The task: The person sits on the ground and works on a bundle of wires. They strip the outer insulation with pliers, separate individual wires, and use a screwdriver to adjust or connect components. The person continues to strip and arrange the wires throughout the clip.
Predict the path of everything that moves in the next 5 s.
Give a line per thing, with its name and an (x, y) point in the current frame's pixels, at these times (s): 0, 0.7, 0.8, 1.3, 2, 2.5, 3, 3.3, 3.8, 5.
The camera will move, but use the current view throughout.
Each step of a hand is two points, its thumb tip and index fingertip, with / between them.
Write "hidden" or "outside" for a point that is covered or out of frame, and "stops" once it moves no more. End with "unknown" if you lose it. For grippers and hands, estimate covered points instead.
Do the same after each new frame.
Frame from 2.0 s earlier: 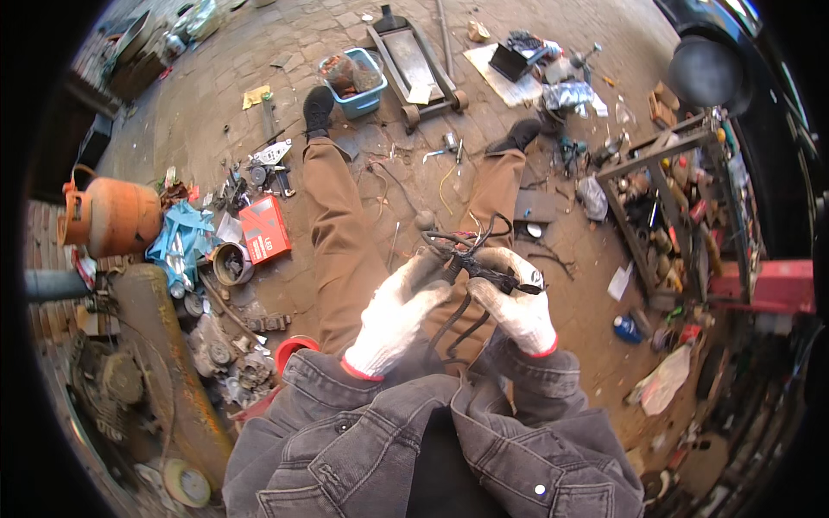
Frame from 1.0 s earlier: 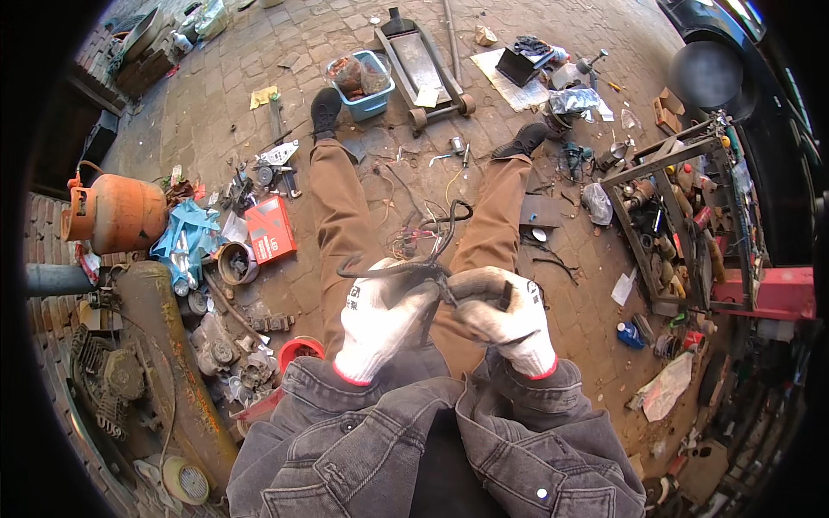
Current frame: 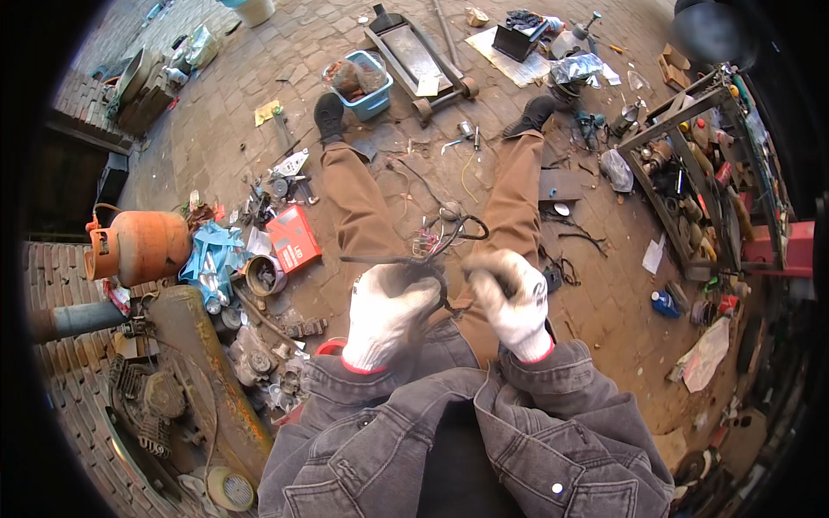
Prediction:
black wiring harness with coloured wires: (427, 265) (430, 269) (429, 268) (437, 279) (446, 282) (458, 284) (477, 313) (477, 326) (454, 308) (426, 263)
left hand: (433, 287)/(429, 268) (430, 291)/(428, 267) (424, 294)/(420, 271) (430, 299)/(427, 275) (449, 319)/(449, 300) (460, 329)/(456, 318) (470, 349)/(467, 315) (464, 360)/(462, 332) (448, 343)/(444, 317) (391, 259)/(401, 281)
right hand: (469, 279)/(464, 260) (450, 292)/(441, 285) (464, 279)/(458, 272) (453, 295)/(437, 279) (467, 277)/(476, 255) (493, 249)/(493, 238) (494, 263)/(479, 240) (465, 311)/(456, 290) (466, 313)/(463, 295) (463, 315)/(462, 310)

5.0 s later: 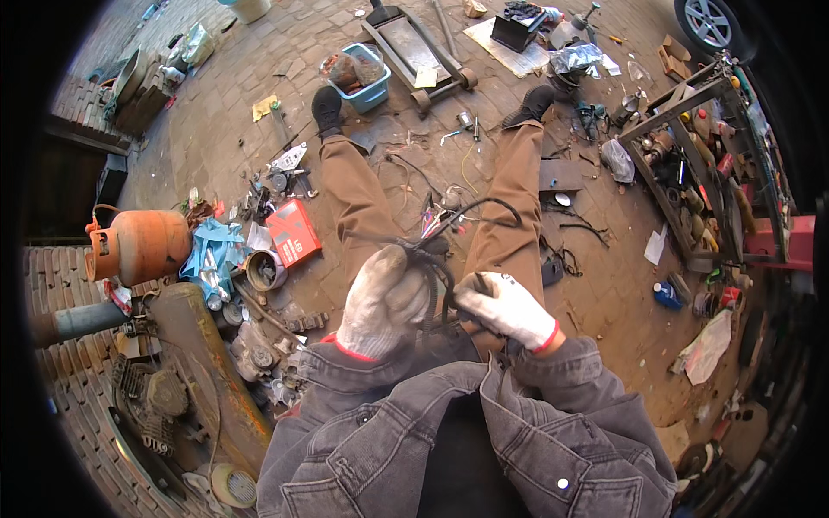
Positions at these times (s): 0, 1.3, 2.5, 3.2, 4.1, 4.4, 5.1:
black wiring harness with coloured wires: (425, 254) (411, 246) (413, 246) (458, 267) (448, 250) (454, 247) (478, 254)
thin flat metal cutting tool: (481, 285) (470, 269) (468, 269) hidden (528, 201) (495, 242) (393, 356)
left hand: (389, 250)/(399, 272) (379, 253)/(418, 252) (393, 250)/(397, 254) (451, 294)/(451, 244) (442, 289)/(416, 225) (432, 269)/(426, 224) (443, 267)/(459, 232)
right hand: (463, 307)/(462, 301) (431, 294)/(421, 287) (433, 286)/(423, 267) (445, 238)/(443, 222) (481, 201)/(467, 210) (467, 247)/(461, 250) (400, 342)/(385, 317)

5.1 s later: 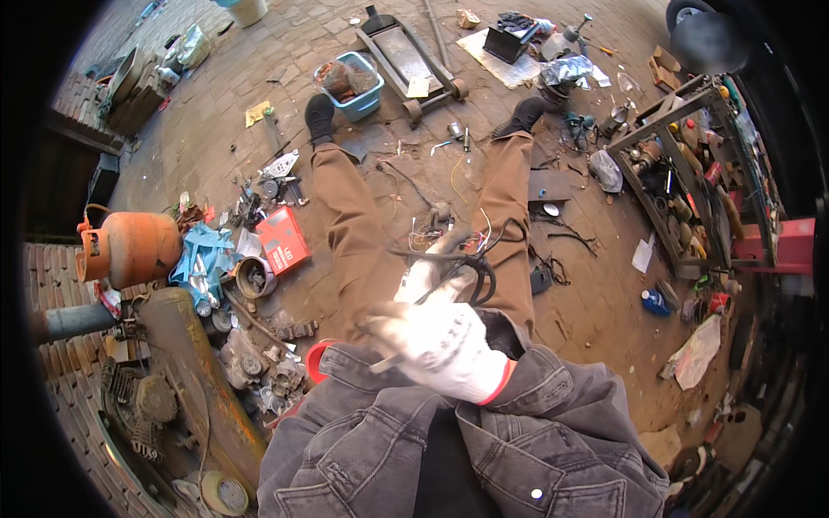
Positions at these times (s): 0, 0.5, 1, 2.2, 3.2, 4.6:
black wiring harness with coloured wires: (469, 263) (488, 285) (491, 329) (427, 277) (464, 337) (469, 277)
thin flat metal cutting tool: (386, 363) (428, 309) (465, 260) (634, 230) hidden hidden
left hand: (435, 275)/(450, 241) (480, 304)/(494, 268) (472, 318)/(492, 310) (409, 306)/(428, 257) (448, 365)/(458, 331) (460, 305)/(468, 264)
right hand: (393, 348)/(379, 324) (493, 255)/(480, 221) (455, 302)/(434, 271) (650, 184)/(638, 179) (488, 272)/(480, 228) (491, 298)/(489, 286)

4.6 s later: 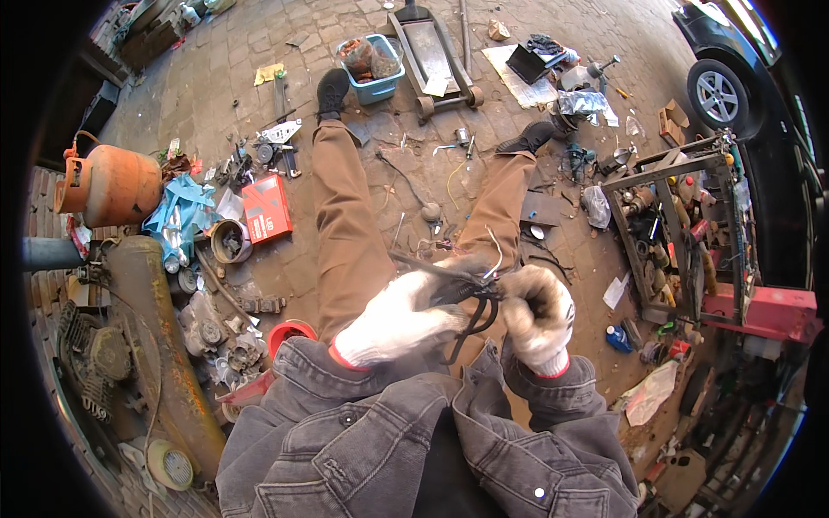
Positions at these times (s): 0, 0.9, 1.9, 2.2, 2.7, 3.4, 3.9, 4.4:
black wiring harness with coloured wires: (477, 285) (460, 271) (453, 267) (455, 272) (460, 272) (428, 305) (439, 308) (433, 316)
long black corrugated wire sleeve: hidden hidden hidden hidden (388, 256) (348, 304) (362, 289) (356, 304)
left hand: (461, 311)/(472, 272) (441, 280)/(454, 260) (437, 266)/(446, 255) (447, 289)/(456, 255) (446, 275)/(450, 243) (428, 280)/(435, 258) (427, 283)/(441, 255) (441, 299)/(446, 254)
right hand: (498, 309)/(498, 297) (482, 312)/(476, 296) (469, 306)/(464, 287) (466, 311)/(467, 294) (485, 302)/(470, 304) (516, 312)/(507, 282) (492, 266)/(474, 255) (456, 298)/(437, 276)

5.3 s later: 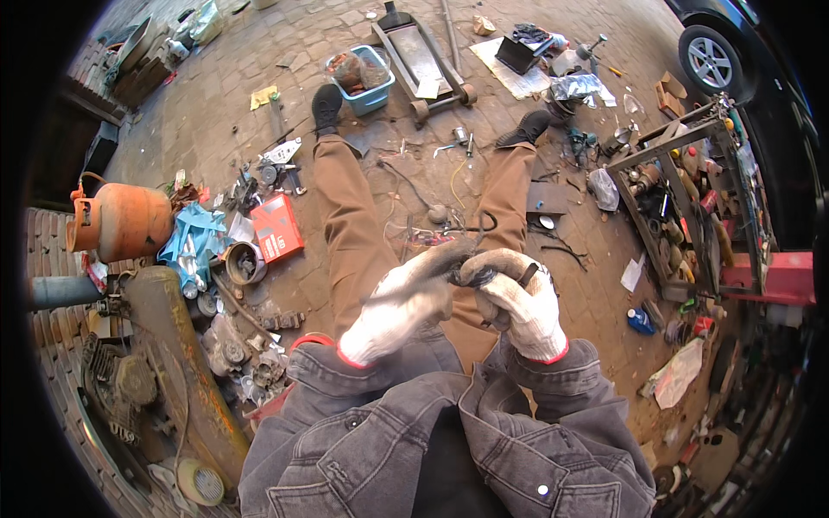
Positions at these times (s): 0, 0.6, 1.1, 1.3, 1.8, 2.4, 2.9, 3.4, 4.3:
black wiring harness with coloured wires: (464, 269) (454, 295) (495, 273) (518, 266) (540, 255) (495, 269) (478, 253) (462, 268) (498, 286)
thin flat metal cutting tool: (526, 276) (511, 307) (500, 328) (515, 320) (535, 309) (498, 323) (484, 316) (475, 316) hidden
long black corrugated wire sleeve: (408, 290) (355, 232) (387, 235) (383, 233) (314, 241) hidden hidden hidden hidden
left hand: (443, 287)/(454, 248) (376, 227)/(410, 225) (399, 237)/(418, 233) (393, 239)/(412, 234) (320, 239)/(331, 233) (461, 270)/(470, 261) (464, 276)/(468, 259) (434, 263)/(449, 277) (480, 336)/(486, 306)
right hand: (485, 284)/(463, 278) (478, 321)/(462, 317) (548, 258)/(543, 274) (576, 253)/(571, 270) (603, 253)/(598, 267) (542, 256)/(540, 274) (517, 276)/(505, 288) (483, 315)/(478, 310) (524, 253)/(524, 242)

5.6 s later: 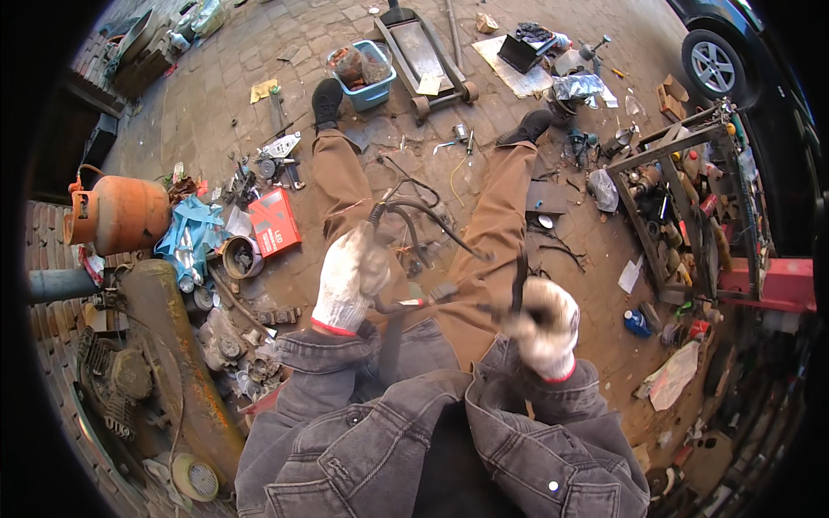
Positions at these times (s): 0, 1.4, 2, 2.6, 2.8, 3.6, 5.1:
black wiring harness with coloured wires: (399, 231) (414, 228) (410, 222) (409, 217) (417, 225) (489, 229) (486, 240)
thin flat metal cutting tool: hidden hidden (522, 392) (498, 398) (494, 369) (482, 295) (500, 312)
short black insulation strip: (519, 282) (570, 280) (570, 280) (570, 280) hidden hidden hidden
left hand: (365, 228)/(376, 239) (394, 239)/(400, 241) (372, 247)/(379, 230) (371, 244)/(379, 228) (382, 245)/(392, 244) (479, 243)/(483, 232) (470, 263)/(474, 241)
right hand: (501, 330)/(494, 299) (582, 277)/(589, 272) (416, 475)/(381, 443) (396, 432)/(377, 401) (420, 376)/(409, 355) (537, 209)/(519, 217) (528, 209)/(500, 209)

